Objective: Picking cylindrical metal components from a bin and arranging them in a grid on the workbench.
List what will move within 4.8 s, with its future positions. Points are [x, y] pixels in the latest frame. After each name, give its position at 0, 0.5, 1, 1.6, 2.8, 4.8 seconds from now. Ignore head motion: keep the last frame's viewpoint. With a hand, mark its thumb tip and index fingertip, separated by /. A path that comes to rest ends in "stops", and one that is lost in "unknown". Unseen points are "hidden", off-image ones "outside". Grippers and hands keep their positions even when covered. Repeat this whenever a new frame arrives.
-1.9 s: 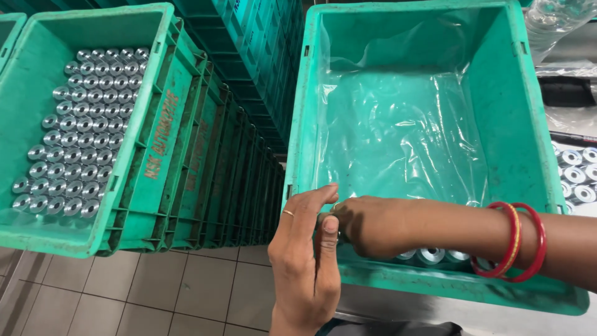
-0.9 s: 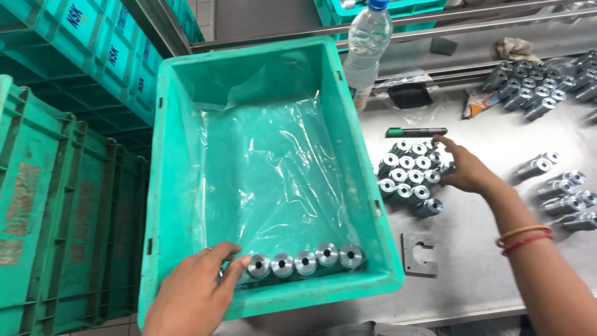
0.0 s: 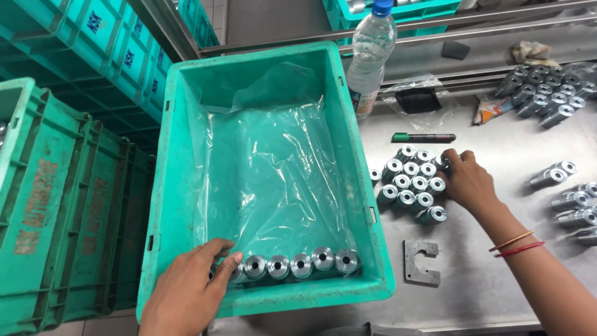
bunch of steel cylinders: [445, 168] [475, 164] [340, 194] [280, 243] [294, 244] [283, 264]
left hand: [241, 254]/[229, 245] [239, 255]/[228, 252] [232, 256]/[225, 251] [229, 252]/[224, 246] [230, 253]/[226, 244] [212, 251]/[204, 261]
right hand: [437, 172]/[445, 155] [467, 153]/[474, 144] [342, 212]/[328, 178] [288, 248]/[278, 240] [271, 251]/[273, 247] unknown

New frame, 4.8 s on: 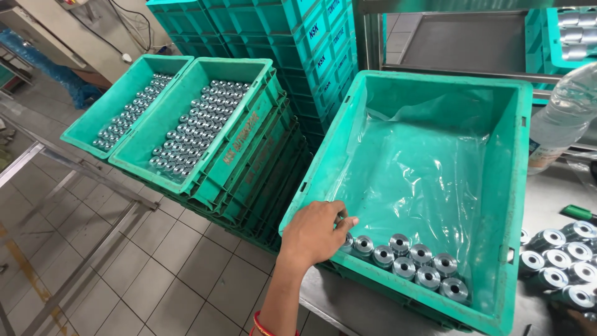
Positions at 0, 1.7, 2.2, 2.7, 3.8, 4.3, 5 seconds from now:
bunch of steel cylinders: hidden hidden hidden outside [377, 242] stops
left hand: [354, 220]/[341, 225] [364, 226]/[346, 222] [364, 227]/[346, 224] [358, 227]/[345, 226] [349, 221]/[346, 208] [352, 223]/[344, 213] [340, 230]/[333, 218]

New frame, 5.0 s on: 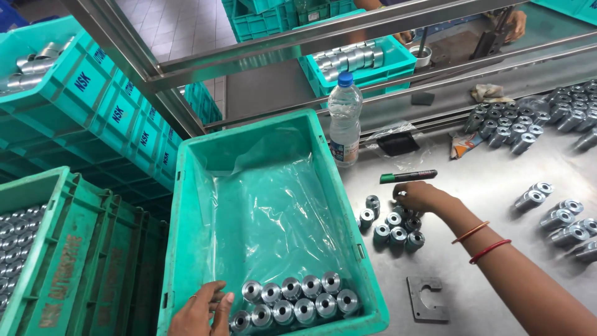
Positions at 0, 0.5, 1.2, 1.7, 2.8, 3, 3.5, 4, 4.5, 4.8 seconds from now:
bunch of steel cylinders: [404, 199] [428, 215] [449, 215] [397, 186] [260, 275] [253, 282] hidden hidden hidden hidden
left hand: [230, 295]/[220, 287] [229, 292]/[221, 283] [229, 295]/[224, 280] [187, 284]/[186, 263] [196, 285]/[203, 261] [211, 284]/[215, 262] [216, 290]/[224, 267] [218, 288]/[224, 271] [223, 285]/[225, 271] [225, 288]/[225, 272]
right hand: [396, 200]/[396, 197] [424, 218]/[430, 202] [440, 205]/[445, 200] [398, 188]/[396, 180] [254, 270]/[248, 276] [256, 283]/[254, 285] [315, 253]/[319, 250] [305, 268]/[279, 268] [339, 202]/[312, 184] [415, 249]/[422, 204]

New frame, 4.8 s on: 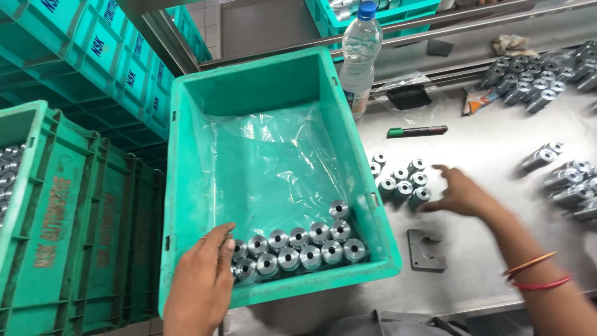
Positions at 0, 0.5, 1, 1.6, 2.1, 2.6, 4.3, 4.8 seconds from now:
bunch of steel cylinders: [414, 189] [404, 196] [407, 203] [332, 176] [296, 218] stops
bunch of steel cylinders: hidden hidden [395, 176] [395, 176] [395, 176] [395, 176] [463, 171] [230, 205]
left hand: [231, 241]/[229, 225] [231, 242]/[229, 225] [232, 244]/[229, 226] [230, 245]/[228, 228] [224, 241]/[223, 224] [227, 243]/[226, 225] [221, 243]/[218, 229] [189, 245]/[182, 214]
right hand: [423, 211]/[434, 166] [386, 207]/[405, 192] [401, 204]/[406, 183] [322, 186]/[310, 158] [287, 227]/[279, 213] [331, 150]/[317, 136] [471, 166]/[465, 158] [229, 221]/[219, 195]

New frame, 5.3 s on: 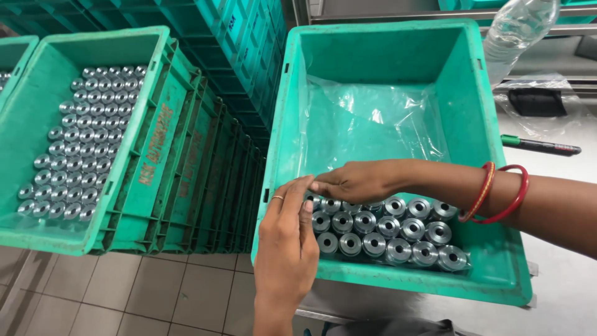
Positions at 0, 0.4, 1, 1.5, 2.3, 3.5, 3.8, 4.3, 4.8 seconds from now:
pair of steel cylinders: hidden hidden hidden [527, 199] [412, 186] [423, 186] stops
steel cylinder: hidden hidden hidden hidden hidden hidden hidden [571, 138] [383, 182]
left hand: [304, 201]/[308, 176] [309, 207]/[312, 185] [323, 205]/[322, 186] [319, 204]/[318, 188] [320, 202]/[320, 183] [316, 205]/[319, 189] [313, 203]/[314, 190] [325, 205]/[320, 187] [328, 203]/[322, 186]
right hand: [316, 188]/[310, 185] [513, 93]/[510, 73] [468, 197]/[460, 185] [511, 195]/[509, 187] [423, 190]/[394, 180] [504, 161]/[480, 141] [436, 196]/[433, 184] [541, 148]/[533, 124] [367, 179]/[375, 181]

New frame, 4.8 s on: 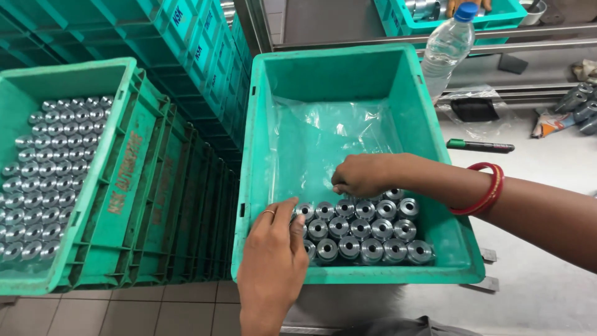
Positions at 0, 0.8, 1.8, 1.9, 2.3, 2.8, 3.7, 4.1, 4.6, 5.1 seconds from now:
cluster of steel cylinders: hidden outside outside outside outside outside [593, 229] stops
steel cylinder: hidden hidden hidden hidden hidden hidden outside outside [513, 261] [517, 218]
left hand: [298, 217]/[292, 202] [470, 309]/[457, 274] [437, 264]/[430, 230] [426, 245]/[424, 233] unknown
right hand: [335, 192]/[344, 193] [549, 287]/[551, 278] outside outside outside outside outside [596, 267]/outside [502, 264]/[513, 246] [587, 263]/outside

